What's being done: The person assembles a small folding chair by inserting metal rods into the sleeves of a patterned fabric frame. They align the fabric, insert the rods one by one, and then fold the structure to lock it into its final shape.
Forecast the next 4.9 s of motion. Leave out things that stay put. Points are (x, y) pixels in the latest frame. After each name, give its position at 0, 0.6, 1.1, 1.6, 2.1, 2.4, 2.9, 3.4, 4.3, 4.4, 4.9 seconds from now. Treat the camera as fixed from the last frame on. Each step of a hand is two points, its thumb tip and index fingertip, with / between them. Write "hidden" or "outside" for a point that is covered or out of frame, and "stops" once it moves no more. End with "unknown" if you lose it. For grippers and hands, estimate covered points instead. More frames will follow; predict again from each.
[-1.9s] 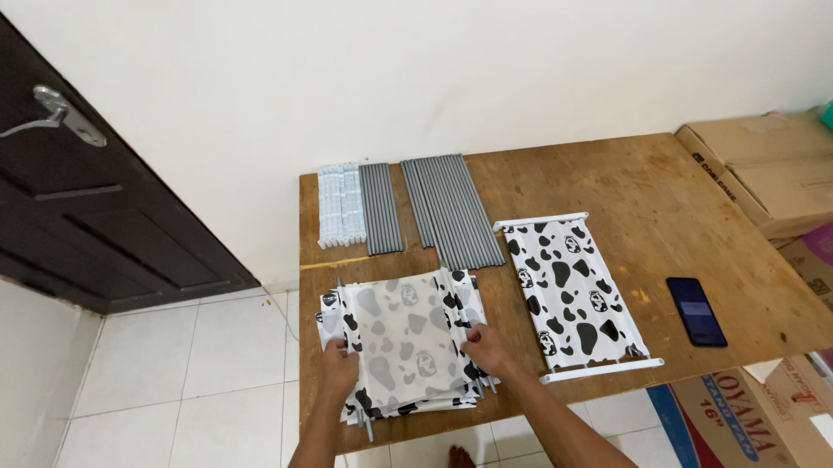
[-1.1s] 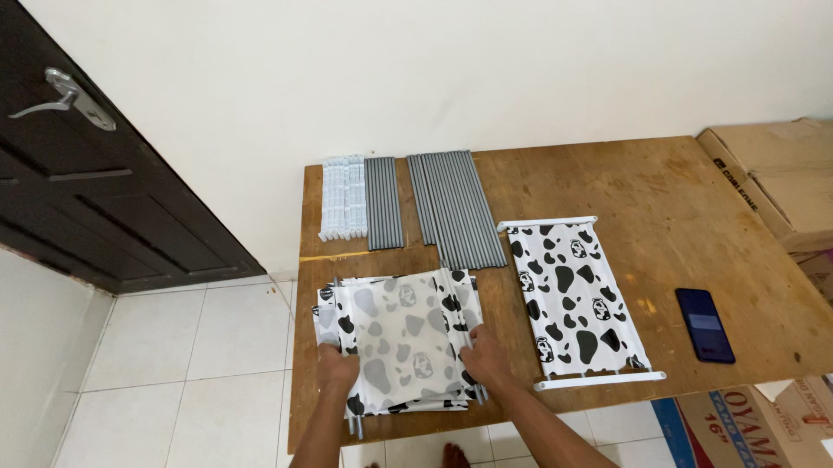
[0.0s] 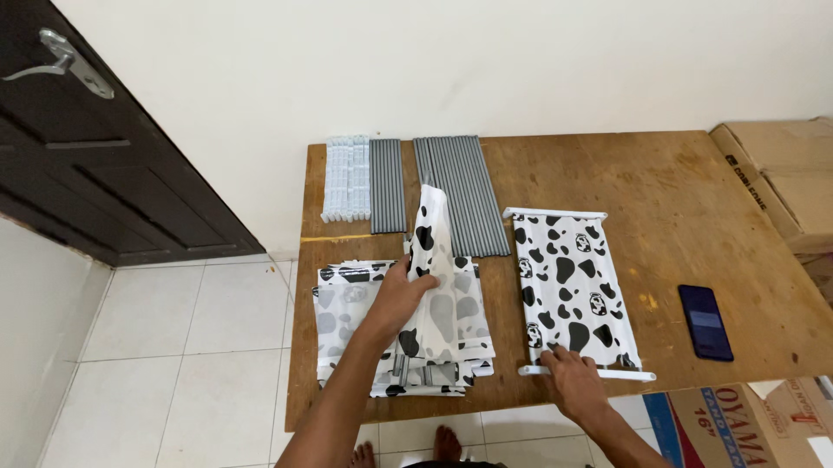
cow-print fabric panel with two gray rods: (433, 289) (385, 301) (351, 321) (355, 324) (360, 322) (355, 320) (315, 314) (273, 286) (469, 290) (472, 289) (476, 294)
cow-print panel with white plastic end bars: (573, 289) (525, 276) (467, 298) (465, 308) (477, 309) (472, 305) (485, 312) stops
left hand: (437, 280)/(435, 264) (360, 296)/(354, 281) (331, 324)/(326, 314) (328, 332)/(323, 315) (332, 323)/(322, 308) (327, 312)/(317, 296) (292, 312)/(288, 292) (233, 311)/(235, 293) (422, 270)/(418, 258) stops
right hand: (547, 378)/(544, 363) (461, 296)/(468, 287) (382, 289)/(394, 280) (447, 278)/(456, 276) (554, 286)/(561, 282) (499, 273)/(505, 254) (330, 259)/(324, 248) (311, 246)/(308, 246) (511, 251)/(505, 249) (510, 250)/(508, 252) (516, 272)/(519, 276)

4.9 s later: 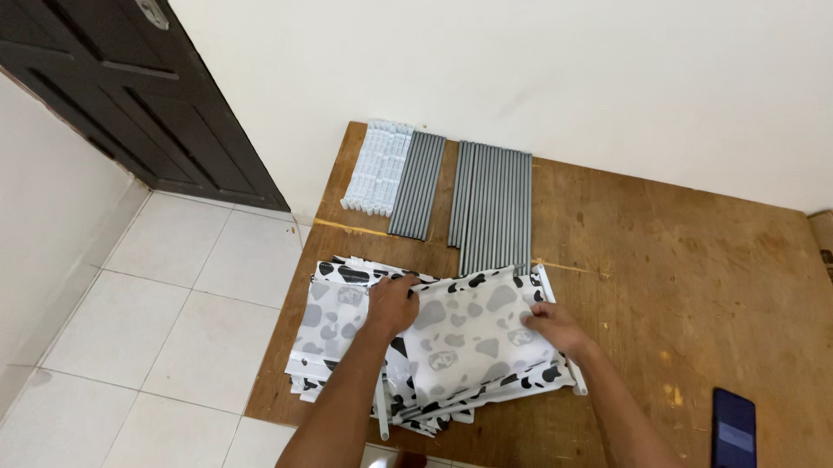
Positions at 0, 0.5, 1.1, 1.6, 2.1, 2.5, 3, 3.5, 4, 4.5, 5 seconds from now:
cow-print fabric panel with two gray rods: (471, 334) (473, 342) (429, 323) (404, 330) (398, 333) (395, 333) (400, 331) (404, 334) (398, 334) (353, 353) (319, 358)
cow-print panel with white plastic end bars: (495, 381) (472, 355) (426, 336) (403, 342) stops
left hand: (415, 295)/(416, 283) (386, 331)/(360, 322) (324, 295)/(322, 290) (311, 319)/(320, 307) (351, 336)/(341, 319) (334, 325)/(327, 310) (341, 342)/(333, 321) (345, 356)/(333, 330) (349, 350)/(338, 334) (302, 328)/(263, 283) (315, 357)/(322, 338)
right hand: (523, 319)/(525, 323) (556, 323)/(567, 315) (527, 336)/(527, 332) (498, 362)/(504, 351) (458, 337)/(476, 338) (461, 345)/(464, 343) (469, 335)/(485, 328) (460, 293)/(460, 273) (457, 286)/(462, 283) (428, 297)/(435, 295) (480, 279)/(480, 310)

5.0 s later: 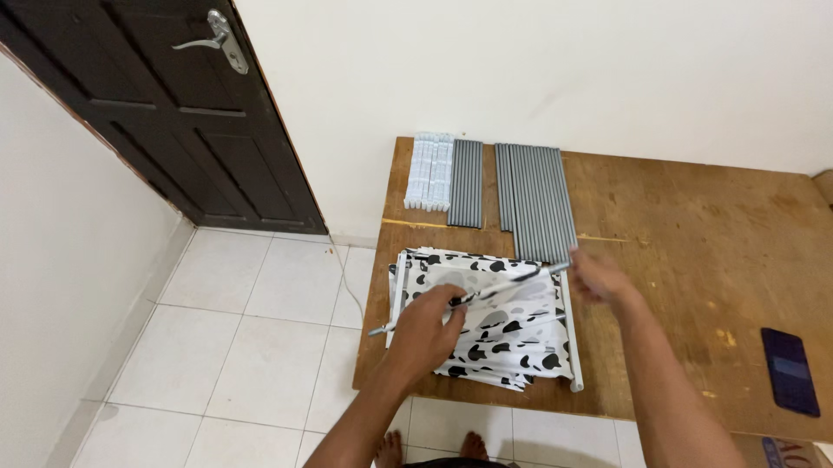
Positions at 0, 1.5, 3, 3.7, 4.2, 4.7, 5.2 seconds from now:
cow-print fabric panel with two gray rods: (484, 296) (536, 295) (468, 226) (469, 226) (464, 229) (459, 235) (459, 239)
left hand: (461, 309)/(460, 296) (542, 389)/(546, 374) (512, 271)/(513, 259) (511, 275)/(514, 261) (514, 279)/(516, 266) (511, 280)/(513, 269) (508, 281)/(510, 269)
right hand: (568, 244)/(570, 272) (576, 203)/(572, 211) (430, 166)/(437, 165) (431, 166)/(438, 165) (422, 173)/(429, 171) (422, 178)/(443, 181) (412, 179)/(431, 175)

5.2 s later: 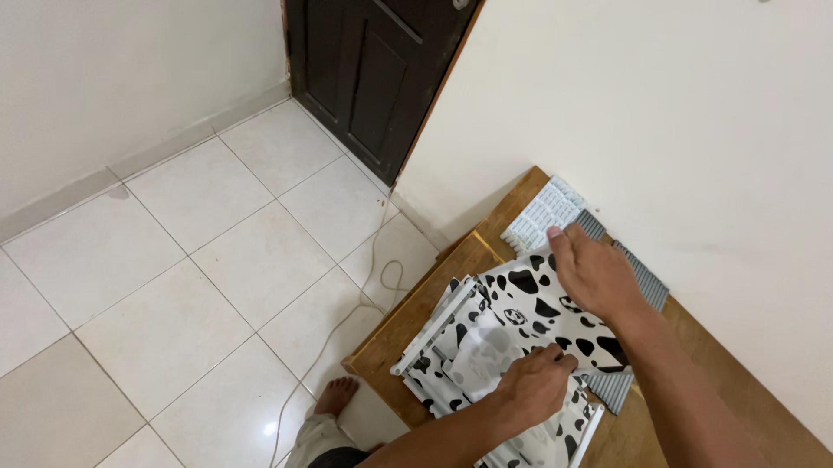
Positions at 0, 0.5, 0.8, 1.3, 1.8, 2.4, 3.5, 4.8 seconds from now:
cow-print fabric panel with two gray rods: (547, 312) (555, 313) (544, 316) (511, 323) (508, 317) (473, 337) (482, 320) (483, 326)
left hand: (558, 383)/(566, 372) (542, 379)/(548, 364) (531, 397)/(538, 379) (481, 392)/(481, 377) (465, 379)/(469, 364) (428, 392)/(421, 361) (409, 385)/(412, 357) (405, 377)/(413, 360)
right hand: (559, 231)/(570, 237) (576, 217)/(557, 229) (623, 236)/(600, 242) (576, 313)/(563, 312) (493, 391)/(489, 359) (456, 393)/(458, 381) (463, 395)/(469, 378) (465, 399)/(472, 388)

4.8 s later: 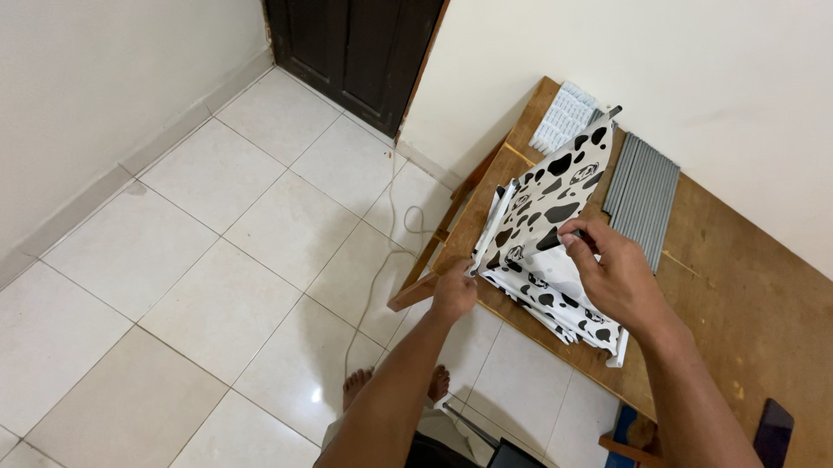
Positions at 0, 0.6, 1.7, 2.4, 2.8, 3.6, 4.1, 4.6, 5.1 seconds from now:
cow-print fabric panel with two gray rods: (547, 205) (547, 205) (536, 205) (526, 210) (522, 215) (518, 222) (515, 225) (523, 204) (520, 219)
right hand: (566, 239)/(563, 236) (561, 241)/(557, 232) (567, 226)/(566, 251) (529, 175)/(566, 154) (521, 191)/(555, 163) (511, 188)/(549, 159) (505, 189)/(545, 155) (504, 196)/(545, 159) (534, 167)/(560, 157)

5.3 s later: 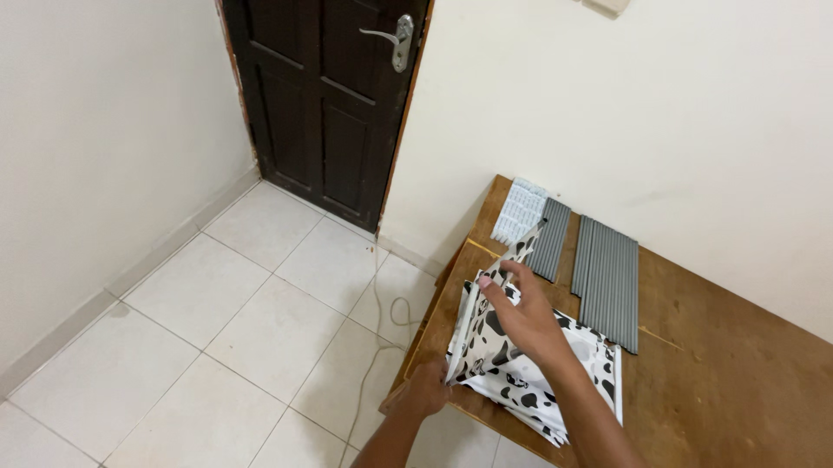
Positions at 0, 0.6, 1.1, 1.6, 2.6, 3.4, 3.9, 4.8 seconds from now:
cow-print fabric panel with two gray rods: (489, 322) (505, 308) (503, 337) (502, 343) (499, 337) (500, 332) (496, 321) (496, 302)
left hand: (447, 390)/(446, 374) (449, 323)/(446, 324) (481, 306)/(488, 296) (483, 320)/(493, 311) (487, 316)/(493, 308) (484, 311)/(493, 302) (481, 306)/(492, 298) (485, 262)/(484, 265)
right hand: (485, 283)/(504, 267) (550, 213)/(561, 219) (550, 225)/(558, 245) (548, 231)/(548, 259) (532, 231)/(532, 267) (535, 230)/(533, 262) (539, 205)/(542, 233) (570, 254)/(569, 264)

